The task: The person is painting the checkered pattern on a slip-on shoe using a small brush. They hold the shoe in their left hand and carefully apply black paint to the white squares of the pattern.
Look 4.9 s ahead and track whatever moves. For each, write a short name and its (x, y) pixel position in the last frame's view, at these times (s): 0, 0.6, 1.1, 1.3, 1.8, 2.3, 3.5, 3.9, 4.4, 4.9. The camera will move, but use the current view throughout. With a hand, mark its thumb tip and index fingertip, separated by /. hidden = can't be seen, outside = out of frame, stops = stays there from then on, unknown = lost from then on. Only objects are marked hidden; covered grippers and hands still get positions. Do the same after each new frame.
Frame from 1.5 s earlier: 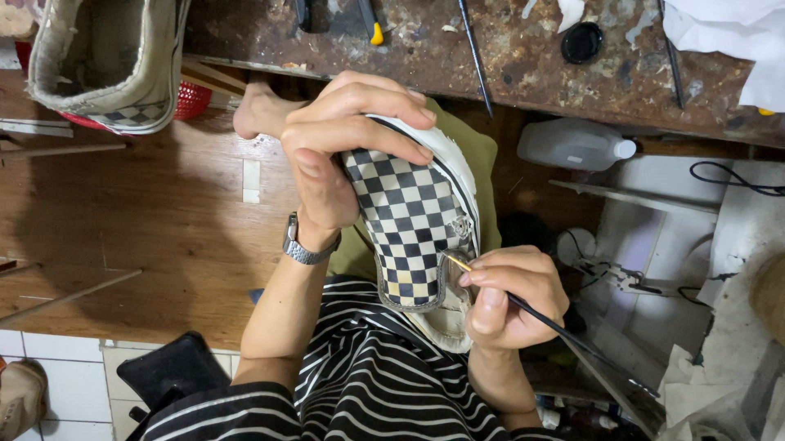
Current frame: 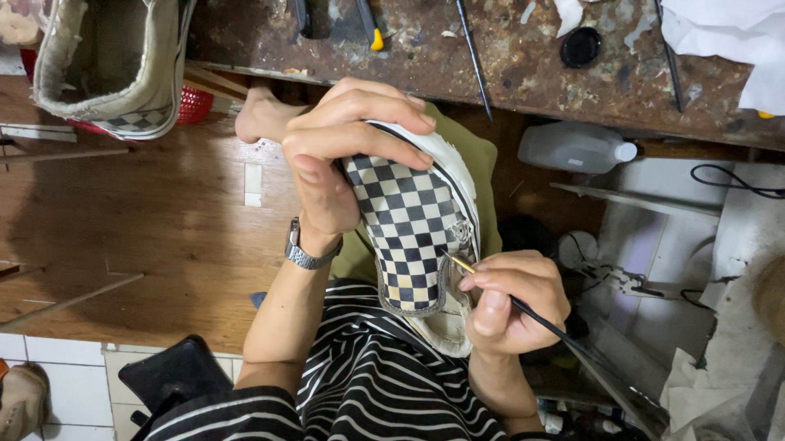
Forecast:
thin black paintbrush with gold ferrule: (549, 327) (546, 326) (546, 326) (546, 324) (551, 324) (556, 323) (553, 327) (581, 226) (598, 222) (596, 223)
right hand: (496, 287)/(486, 277) (492, 289)/(477, 276) (491, 285)/(477, 274) (493, 286)/(480, 272) (497, 283)/(482, 270) (502, 282)/(486, 271) (501, 287)/(484, 277) (543, 220)/(512, 234) (503, 232)/(482, 242) (500, 234)/(481, 242)

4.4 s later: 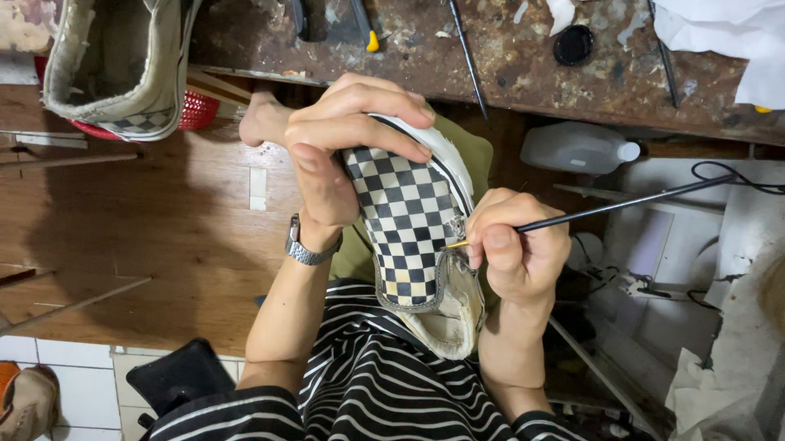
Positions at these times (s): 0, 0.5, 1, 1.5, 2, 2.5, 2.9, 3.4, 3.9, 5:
checkered slip-on shoe: (413, 229) (413, 230) (413, 229) (414, 228) (413, 228) (413, 227) (412, 226) (412, 227) (413, 227) (432, 223)
thin black paintbrush with gold ferrule: (587, 213) (585, 214) (585, 215) (586, 218) (585, 220) (589, 225) (590, 224) (598, 227) (595, 232) (558, 331)
left hand: (298, 156)/(423, 162) (299, 156)/(423, 162) (299, 156)/(423, 162) (299, 156)/(423, 162) (298, 157)/(421, 162) (297, 157)/(421, 162) (298, 157)/(421, 162) (296, 158)/(423, 162) (298, 157)/(421, 162) (292, 216)/(407, 174)
right hand: (494, 224)/(476, 236) (491, 226)/(474, 236) (492, 226)/(474, 237) (492, 229)/(475, 240) (492, 227)/(475, 241) (494, 224)/(473, 239) (497, 223)/(476, 236) (505, 224)/(482, 236) (501, 228)/(481, 239) (518, 297)/(506, 287)

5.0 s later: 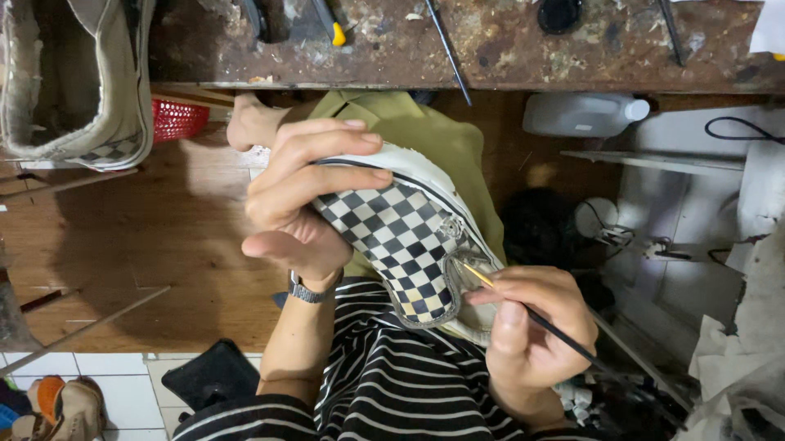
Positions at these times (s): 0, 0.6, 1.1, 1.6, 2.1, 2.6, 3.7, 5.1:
thin black paintbrush with gold ferrule: (558, 334) (547, 335) (547, 338) (548, 337) (544, 341) (544, 343) (543, 339) (545, 336)
right hand: (512, 302)/(501, 288) (491, 287)/(483, 282) (490, 289)/(482, 281) (491, 289)/(485, 279) (489, 294)/(479, 283) (488, 290)/(480, 280) (485, 294)/(477, 285) (489, 284)/(480, 281)

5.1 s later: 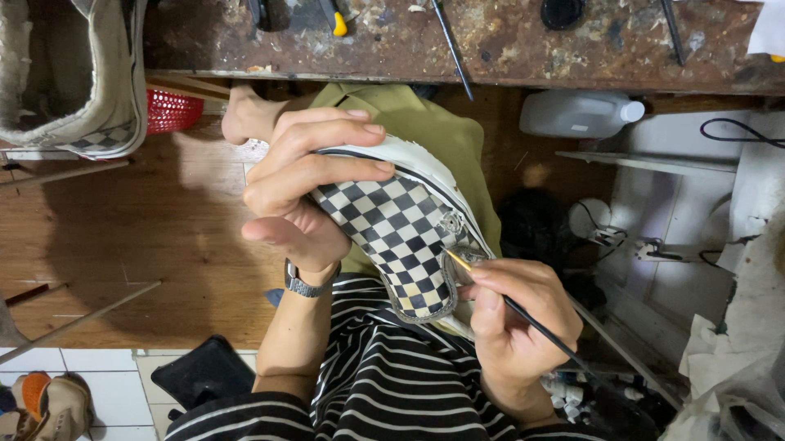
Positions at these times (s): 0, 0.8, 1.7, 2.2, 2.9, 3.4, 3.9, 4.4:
checkered slip-on shoe: (405, 234) (372, 270) (344, 304) (335, 333) outside (367, 357) (368, 267) (384, 253)
thin black paintbrush with gold ferrule: (545, 332) (677, 305) (692, 341) (684, 367) (679, 366) (726, 54) outside outside
left hand: (246, 240)/(384, 176) (216, 217)/(377, 174) (267, 156)/(377, 191) (188, 206)/(348, 211) (205, 412)/(368, 321) (169, 316)/(353, 230) (223, 223)/(371, 167) (237, 222)/(381, 166)
right hand: (489, 281)/(479, 277) (660, 287)/(651, 269) (674, 319)/(668, 300) (663, 346)/(655, 323) (652, 332)/(646, 311) (664, 46)/(645, 29) outside outside

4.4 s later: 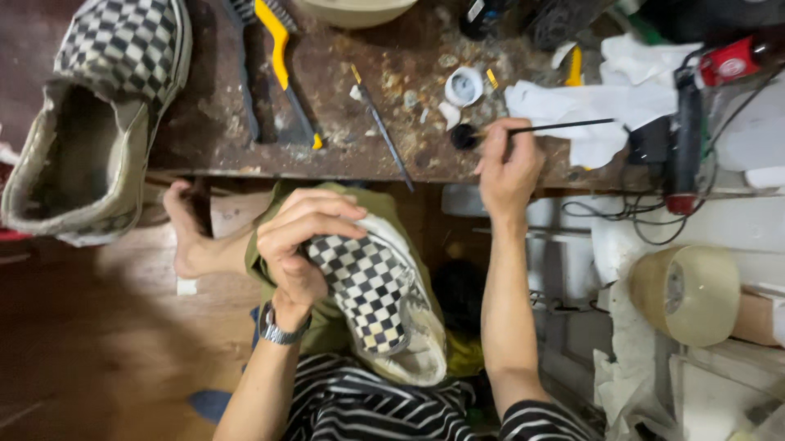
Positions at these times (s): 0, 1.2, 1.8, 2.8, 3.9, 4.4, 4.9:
thin black paintbrush with gold ferrule: (540, 127) (496, 341) (495, 356) (490, 347) stops
left hand: (279, 277)/(363, 238) (271, 293)/(359, 250) (265, 291)/(360, 251) (267, 290)/(361, 250) (279, 285)/(359, 251) stops
right hand: (498, 128)/(486, 132) (443, 318)/(459, 315) (438, 325)/(453, 323) (427, 316)/(443, 316) stops

